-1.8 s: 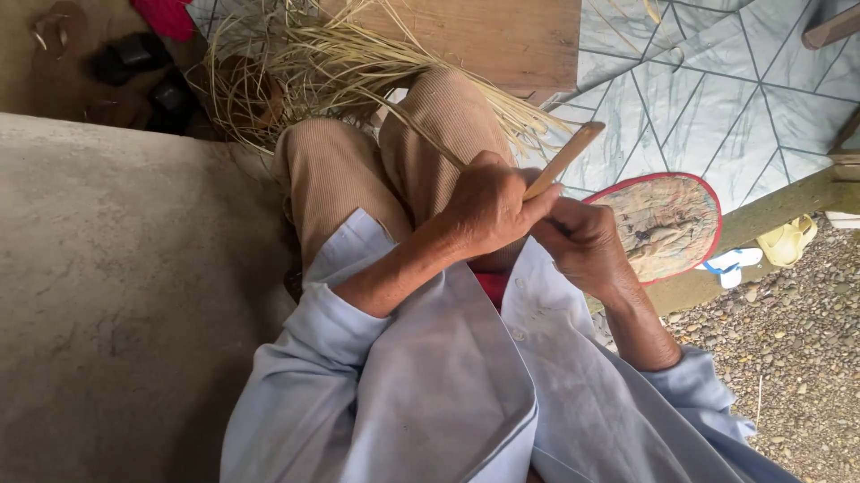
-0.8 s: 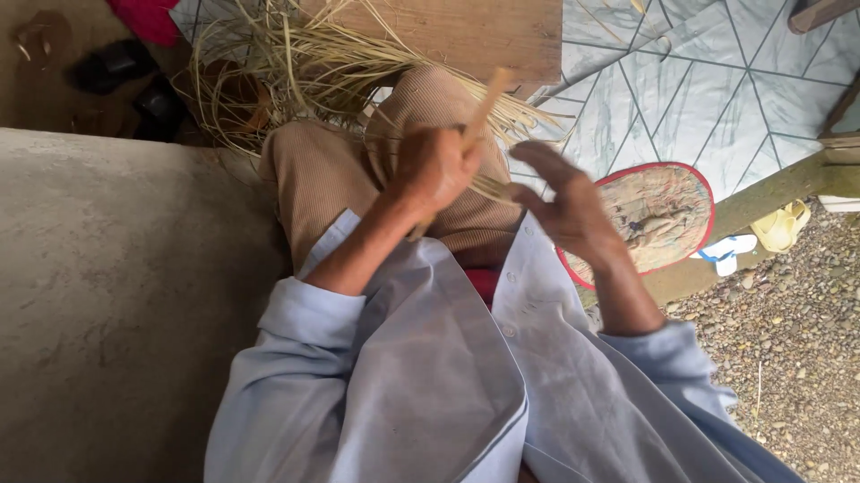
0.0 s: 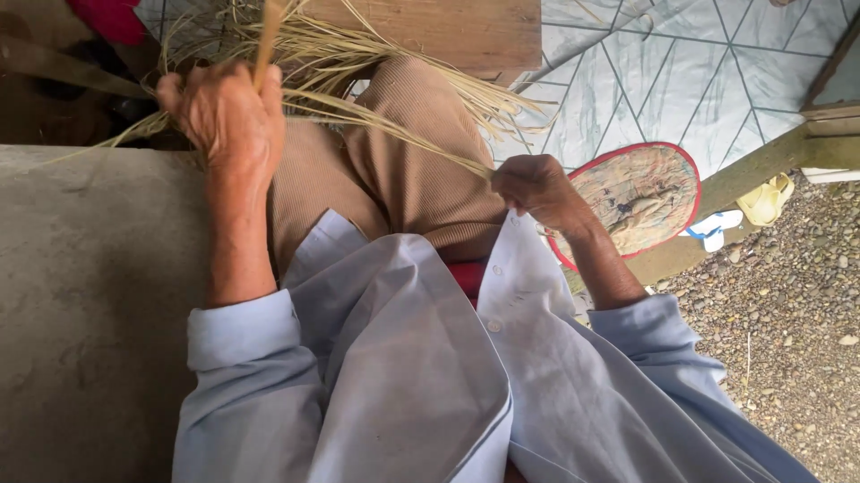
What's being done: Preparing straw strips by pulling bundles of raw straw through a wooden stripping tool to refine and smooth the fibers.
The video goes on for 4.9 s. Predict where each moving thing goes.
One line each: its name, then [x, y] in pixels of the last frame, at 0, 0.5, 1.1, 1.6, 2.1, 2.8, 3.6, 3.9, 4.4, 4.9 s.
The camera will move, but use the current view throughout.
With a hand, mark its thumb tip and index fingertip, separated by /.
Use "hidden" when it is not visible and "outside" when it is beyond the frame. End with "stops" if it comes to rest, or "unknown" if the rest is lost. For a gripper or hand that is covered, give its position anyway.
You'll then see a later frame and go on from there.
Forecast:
wooden stripping tool: [262, 67] [485, 151] [383, 88] [320, 117] [469, 209] [274, 48] [472, 135] [370, 80] [500, 179] [365, 82]
small bundle of straw strips: [343, 107] [418, 151] [404, 142] [387, 132] [402, 156] [376, 139] [403, 161] [395, 150] [407, 175] [396, 152]
left hand: [279, 68]/[255, 85] [500, 160]/[470, 173] [396, 101]/[378, 115] [338, 106]/[319, 141] [499, 185]/[486, 181] [299, 39]/[306, 72] [481, 153]/[460, 162] [386, 100]/[371, 113] [510, 190]/[481, 201] [385, 102]/[367, 117]
right hand: [496, 181]/[492, 191] [475, 184]/[477, 202] [513, 221]/[507, 236] [490, 201]/[488, 212] [489, 186]/[493, 196] [494, 239]/[494, 259] [481, 213]/[483, 231] [505, 238]/[506, 257] [486, 217]/[489, 226] [524, 245]/[524, 256]

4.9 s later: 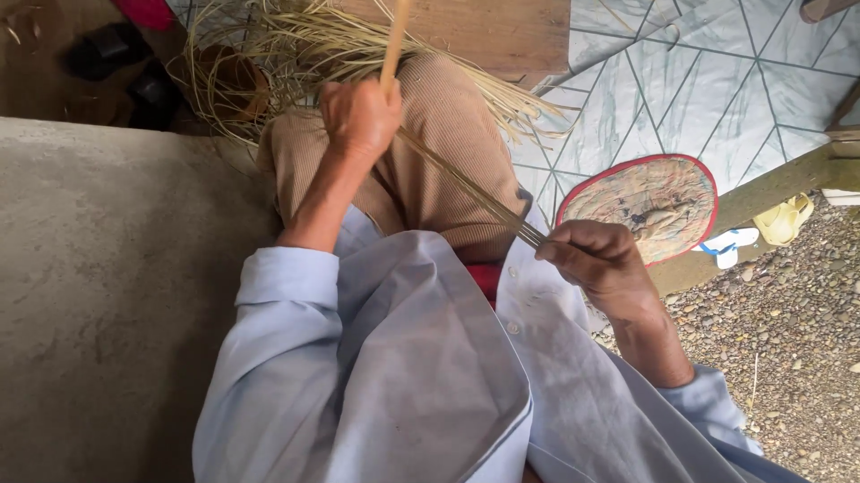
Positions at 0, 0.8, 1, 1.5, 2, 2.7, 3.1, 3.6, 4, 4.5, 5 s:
wooden stripping tool: [390, 74] [485, 117] [421, 76] [437, 122] [480, 133] [371, 57] [497, 209] [372, 73] [422, 95] [481, 124] [375, 65]
small bundle of straw strips: [417, 145] [447, 150] [440, 147] [440, 162] [395, 146] [400, 131] [427, 157] [442, 152] [441, 178] [435, 164] [392, 135]
left hand: [408, 95]/[389, 109] [489, 127]/[473, 140] [431, 88]/[419, 107] [451, 122]/[438, 150] [487, 145]/[461, 159] [386, 61]/[366, 87] [515, 197]/[517, 198] [387, 61]/[382, 94] [443, 112]/[424, 124] [486, 147]/[469, 157] [387, 78]/[371, 93]
right hand: [540, 245]/[539, 257] [516, 224]/[516, 242] [543, 242]/[543, 253] [513, 177]/[521, 142] [465, 182]/[473, 204] [524, 230]/[534, 255] [513, 201]/[528, 212] [506, 225]/[511, 250] [498, 227]/[506, 244] [507, 227]/[511, 249] [533, 241]/[530, 253]

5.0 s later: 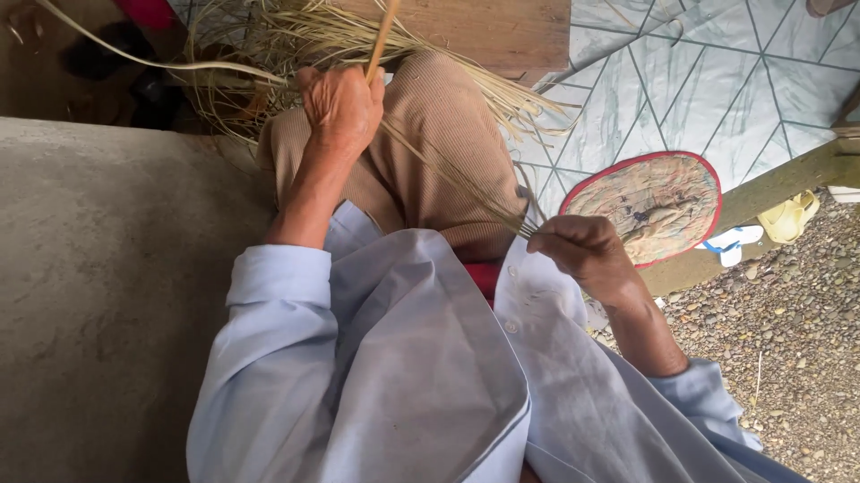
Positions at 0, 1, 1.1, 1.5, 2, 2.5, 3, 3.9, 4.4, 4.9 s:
wooden stripping tool: [375, 62] [379, 65] [377, 60] [526, 181] [394, 88] [449, 127] [393, 82] [443, 124] [491, 141] [386, 75]
small bundle of straw strips: [392, 131] [398, 132] [409, 148] [428, 157] [425, 137] [466, 155] [426, 155] [447, 170] [407, 149] [412, 152]
left hand: [386, 74]/[371, 89] [394, 77]/[375, 98] [398, 70]/[379, 97] [541, 189]/[511, 201] [412, 94]/[396, 117] [472, 135]/[453, 156] [418, 90]/[397, 107] [456, 135]/[438, 157] [493, 156]/[473, 166] [397, 86]/[385, 109]
right hand: [534, 237]/[531, 250] [553, 246]/[540, 258] [548, 236]/[540, 250] [510, 216]/[514, 231] [589, 200]/[572, 209] [515, 132]/[509, 125] [525, 185]/[522, 199] [525, 194]/[529, 176] [475, 186]/[483, 209] [523, 234]/[531, 259]

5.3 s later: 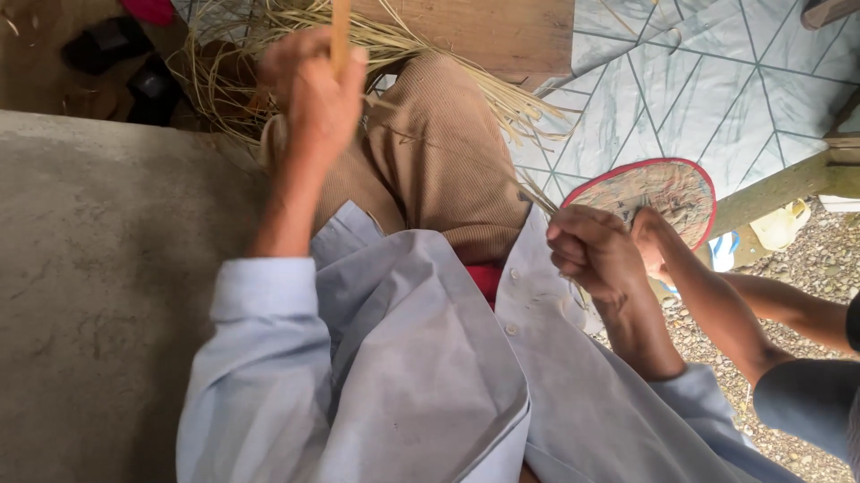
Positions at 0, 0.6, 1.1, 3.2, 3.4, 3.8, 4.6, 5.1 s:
wooden stripping tool: [340, 47] [374, 96] [188, 32] [181, 114] [128, 81] [377, 148] [297, 10] [330, 3]
small bundle of straw strips: [430, 141] [436, 149] [407, 162] [355, 105] [348, 68] [416, 132] [399, 48] [399, 46]
left hand: [360, 48]/[348, 50] [400, 83]/[390, 94] [196, 14]/[211, 53] [139, 51]/[144, 61] [109, 65]/[97, 70] [387, 118]/[393, 164] [335, 10]/[329, 17] [351, 24]/[339, 26]
right hand: [555, 222]/[557, 239] [534, 229]/[537, 252] [597, 254]/[601, 274] [560, 173]/[556, 185] [578, 141]/[571, 148] [414, 137]/[417, 136] [518, 81]/[527, 90] [516, 103]/[516, 110]

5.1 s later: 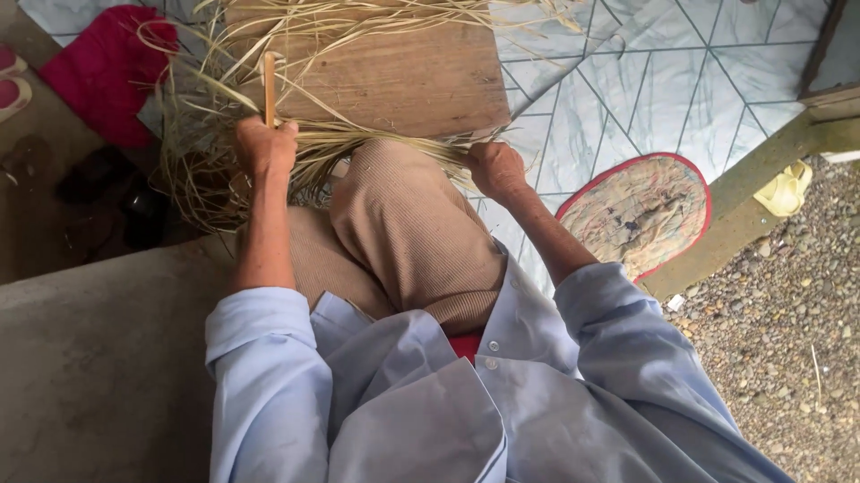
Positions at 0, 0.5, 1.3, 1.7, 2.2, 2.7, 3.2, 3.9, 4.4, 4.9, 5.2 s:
wooden stripping tool: [270, 114] [268, 94] [282, 119] [279, 125] [289, 124] [292, 125] [290, 138] [269, 237] [279, 241] [271, 263] [276, 257]
small bundle of straw strips: [343, 134] [347, 128] [358, 132] [358, 127] [350, 132] [361, 131] [350, 130] hidden hidden hidden hidden
small bunch of raw straw strips: hidden hidden hidden hidden hidden hidden hidden hidden [469, 57] [456, 73] [462, 70]
left hand: [294, 127]/[284, 130] [293, 101]/[274, 113] [308, 124]/[307, 122] [302, 125]/[303, 122] [312, 134]/[308, 137] [316, 128]/[311, 127] [307, 137]/[305, 127] [296, 203]/[309, 206] [307, 211]/[320, 215] [301, 232]/[316, 238] [305, 230]/[316, 240]
right hand: [466, 156]/[469, 161] [469, 154]/[470, 156] [470, 157]/[477, 161] [473, 139]/[479, 144] [441, 127]/[432, 103] [418, 132]/[414, 130] [416, 138]/[408, 144] [487, 45]/[503, 22] [500, 84]/[495, 80] [472, 110]/[470, 119] [482, 115]/[478, 121]

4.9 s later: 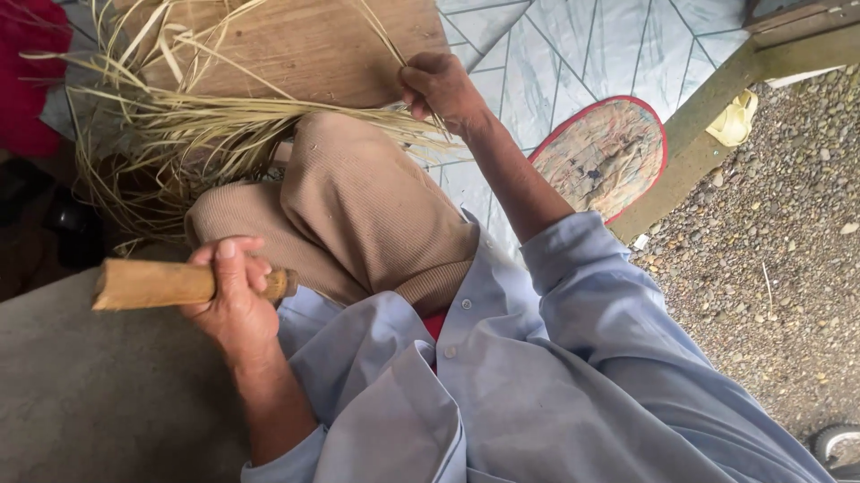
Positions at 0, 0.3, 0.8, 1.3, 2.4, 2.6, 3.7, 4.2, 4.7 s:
wooden stripping tool: [195, 284] [200, 277] [188, 294] [194, 302] [292, 173] [276, 182] outside [44, 409] [14, 422]
small bunch of raw straw strips: [380, 34] [387, 29] [388, 33] [385, 28] [295, 114] [275, 104] [8, 198] [56, 253] outside
left hand: [225, 244]/[246, 247] [229, 241]/[247, 248] [218, 258]/[243, 267] [224, 262]/[252, 270] [327, 160]/[327, 166] [311, 163]/[319, 168] outside [36, 358]/[97, 368] outside
right hand: [405, 75]/[404, 86] [418, 80]/[414, 87] [411, 77]/[407, 85] [410, 77]/[407, 83] [336, 194]/[333, 204] [325, 97]/[329, 131] [293, 42]/[295, 49] [277, 71]/[263, 78] [330, 31]/[307, 39]

